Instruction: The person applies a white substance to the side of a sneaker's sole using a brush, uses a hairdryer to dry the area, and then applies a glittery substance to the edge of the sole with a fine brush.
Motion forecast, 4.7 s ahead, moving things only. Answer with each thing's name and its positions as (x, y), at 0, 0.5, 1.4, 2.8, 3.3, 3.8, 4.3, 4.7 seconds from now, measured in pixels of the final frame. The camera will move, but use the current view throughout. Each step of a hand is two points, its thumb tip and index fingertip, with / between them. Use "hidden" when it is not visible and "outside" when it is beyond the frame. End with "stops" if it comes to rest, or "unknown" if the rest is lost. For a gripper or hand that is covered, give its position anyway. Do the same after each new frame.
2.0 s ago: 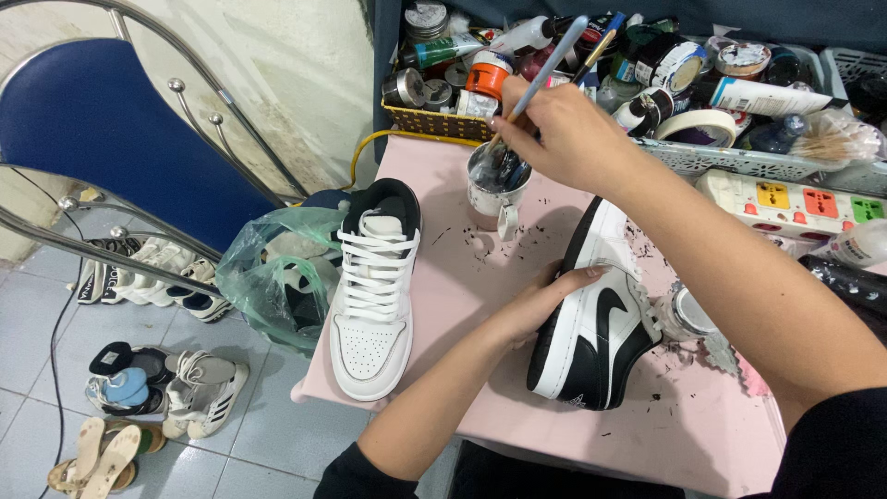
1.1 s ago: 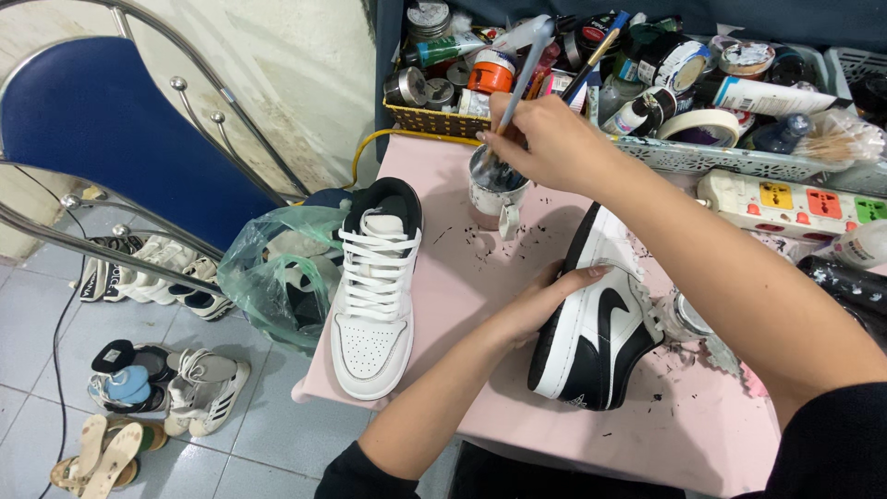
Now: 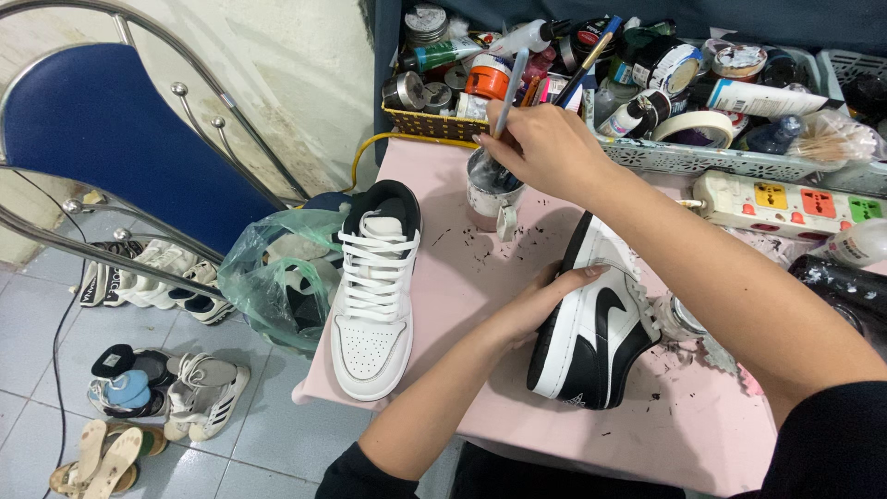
wooden paintbrush with light blue end: (504, 112) (531, 85) (512, 112) (503, 126) (556, 92) (539, 79) (516, 79) (532, 78)
right hand: (484, 142)/(506, 135) (497, 101)/(515, 108) (478, 162)/(493, 166) (475, 160)/(499, 151) (504, 115)/(536, 119) (490, 108)/(521, 115) (492, 113)/(513, 112) (501, 113)/(520, 107)

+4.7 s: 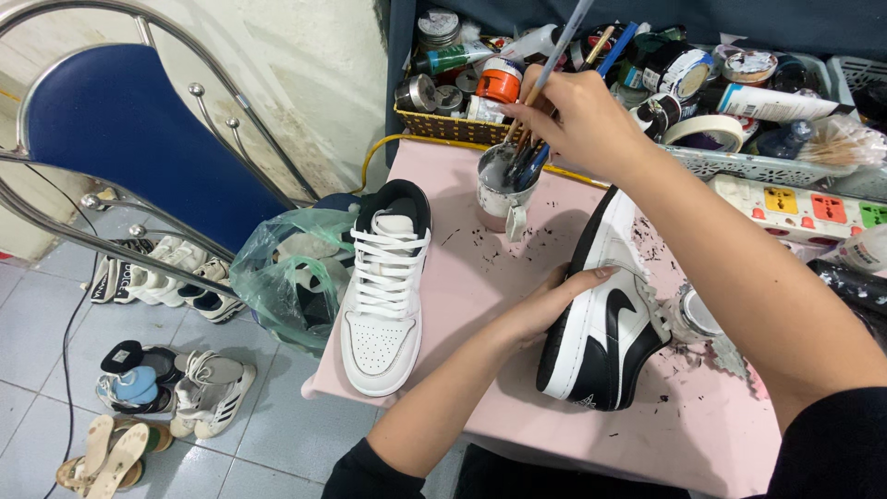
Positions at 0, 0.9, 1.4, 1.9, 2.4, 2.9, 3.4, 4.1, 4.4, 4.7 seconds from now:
wooden paintbrush with light blue end: (542, 79) (540, 85) (541, 98) outside outside outside outside outside outside outside
white and black sneaker: (601, 310) (602, 313) (603, 314) (596, 313) (568, 303) (563, 299) stops
left hand: (603, 272)/(595, 273) (606, 274)/(598, 275) (607, 274)/(594, 278) (599, 282)/(604, 279) (578, 271)/(581, 281) (569, 268)/(571, 272) stops
right hand: (511, 113)/(530, 107) (508, 127)/(524, 119) (509, 129)/(528, 121) (838, 63)/(858, 65) (841, 339)/(860, 344) (875, 259)/(886, 278) (862, 243)/(874, 265) outside outside (833, 310)/(856, 313)

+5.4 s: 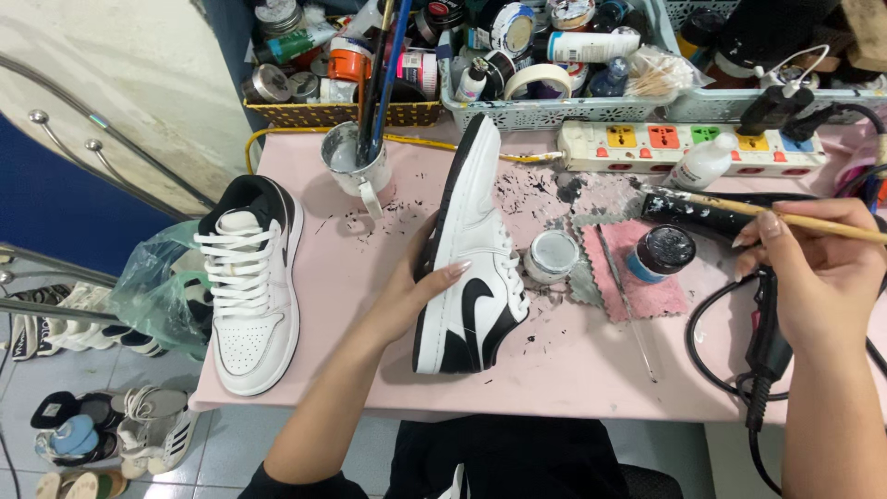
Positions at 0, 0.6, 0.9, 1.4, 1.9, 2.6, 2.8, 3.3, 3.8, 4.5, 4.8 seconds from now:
wooden paintbrush with light blue end: (804, 222) (765, 231) (764, 229) (732, 238) (751, 243) (783, 248) (802, 262) (769, 366) (742, 369) (741, 386) (770, 371)
white and black sneaker: (467, 263) (480, 255) (473, 255) (445, 269) (434, 270) (440, 261) stops
small jar of white paint: (552, 258) (552, 258) (552, 258) (552, 258) (552, 258) (552, 258) (567, 250) (609, 250) stops
left hand: (460, 271)/(439, 217) (482, 308)/(442, 205) (470, 304)/(434, 215) (420, 247)/(437, 246) (417, 236)/(419, 234) (586, 286)/(531, 205) (580, 275)/(527, 201) (605, 288)/(582, 202) (600, 290)/(583, 210) (598, 286)/(583, 227) (602, 286)/(585, 232)
right hand: (773, 213)/(781, 221) (738, 218)/(737, 231) (713, 220)/(719, 227) (685, 232)/(695, 230) (691, 237)/(702, 235) (721, 234)/(732, 234) (767, 243)/(781, 254) (698, 303)/(729, 305) (667, 308)/(689, 302) (671, 315)/(697, 312) (669, 310)/(696, 306)

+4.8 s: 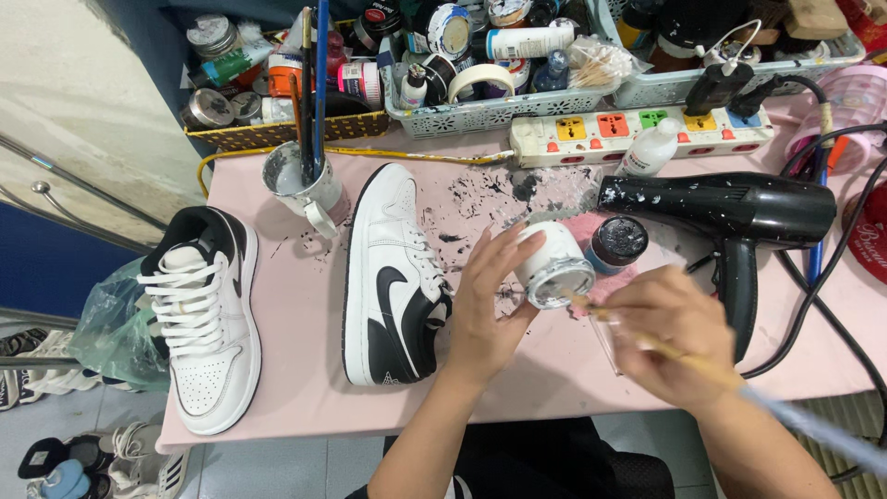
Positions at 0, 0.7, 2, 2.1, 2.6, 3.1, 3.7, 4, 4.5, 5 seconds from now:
wooden paintbrush with light blue end: (707, 371) (714, 378) (738, 261) (738, 261) (747, 267) (731, 331) (694, 378) (734, 284) (731, 255) (726, 270)
small jar of white paint: (553, 265) (548, 266) (539, 257) (538, 256) (526, 248) (532, 255) (537, 264) (530, 257) (526, 257) (524, 288)
left hand: (551, 295)/(517, 247) (544, 301)/(535, 240) (534, 286)/(495, 236) (536, 286)/(495, 234) (525, 277)/(510, 228) (544, 296)/(514, 231) (535, 298)/(523, 242) (540, 290)/(488, 236) (535, 288)/(479, 226) (531, 319)/(470, 236)
right hand: (611, 316)/(632, 312) (613, 321)/(623, 311) (698, 252)/(716, 261) (703, 248)/(717, 265) (691, 255)/(705, 267) (642, 298)/(665, 294) (597, 332)/(599, 312) (670, 268)/(684, 269) (695, 251)/(699, 255) (696, 248)/(687, 244)

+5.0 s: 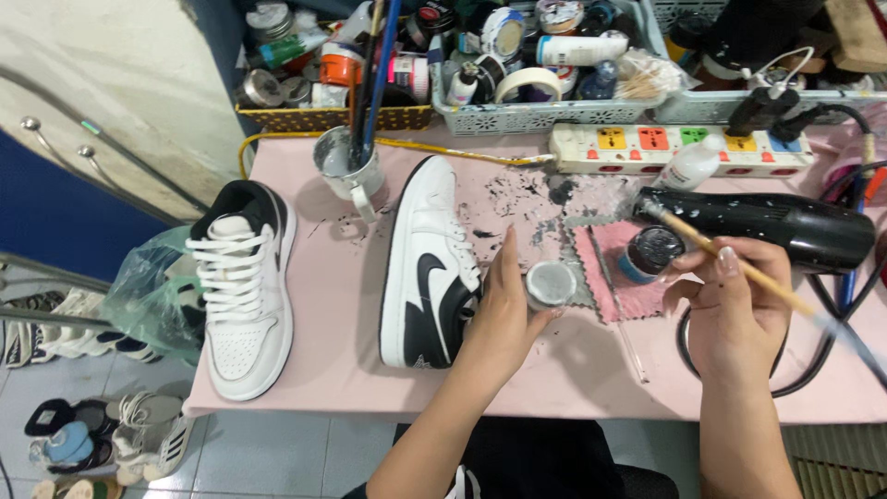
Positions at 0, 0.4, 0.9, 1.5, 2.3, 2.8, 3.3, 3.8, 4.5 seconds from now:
wooden paintbrush with light blue end: (759, 277) (668, 302) (585, 247) (506, 321) (527, 321) (657, 314) (801, 296) (781, 299) (701, 270)
white and black sneaker: (428, 270) (428, 270) (428, 270) (428, 270) (430, 242) (464, 235) (475, 267) (474, 271) (473, 261)
small jar of white paint: (549, 286) (539, 225) (539, 225) (539, 225) (539, 225) (539, 225) hidden hidden hidden
left hand: (557, 314)/(505, 228) (391, 264)/(478, 236) (317, 256)/(379, 221) (344, 242)/(366, 222) (339, 266)/(388, 217) (446, 289)/(389, 193) (458, 334)/(411, 210) (462, 328)/(417, 214) (458, 313)/(418, 214)
right hand: (731, 254)/(722, 250) (624, 265)/(638, 259) (543, 264)/(579, 221) (467, 283)/(497, 301) (481, 305)/(516, 310) (643, 323)/(637, 306) (807, 315)/(802, 303) (793, 307)/(777, 297) (720, 269)/(722, 253)

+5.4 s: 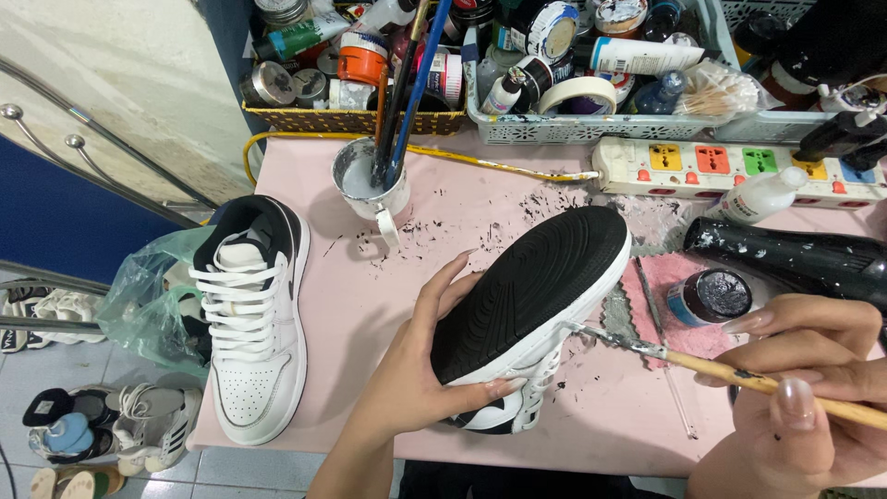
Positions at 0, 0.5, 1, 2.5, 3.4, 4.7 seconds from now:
wooden paintbrush with light blue end: (776, 388) (776, 392) (770, 382) (783, 366) (737, 420) (817, 377)
right hand: (785, 373)/(793, 358) (776, 376)/(790, 362) (784, 367)/(793, 360) (807, 362)/(804, 360) (744, 414)/(743, 412) (862, 406)/(820, 398)

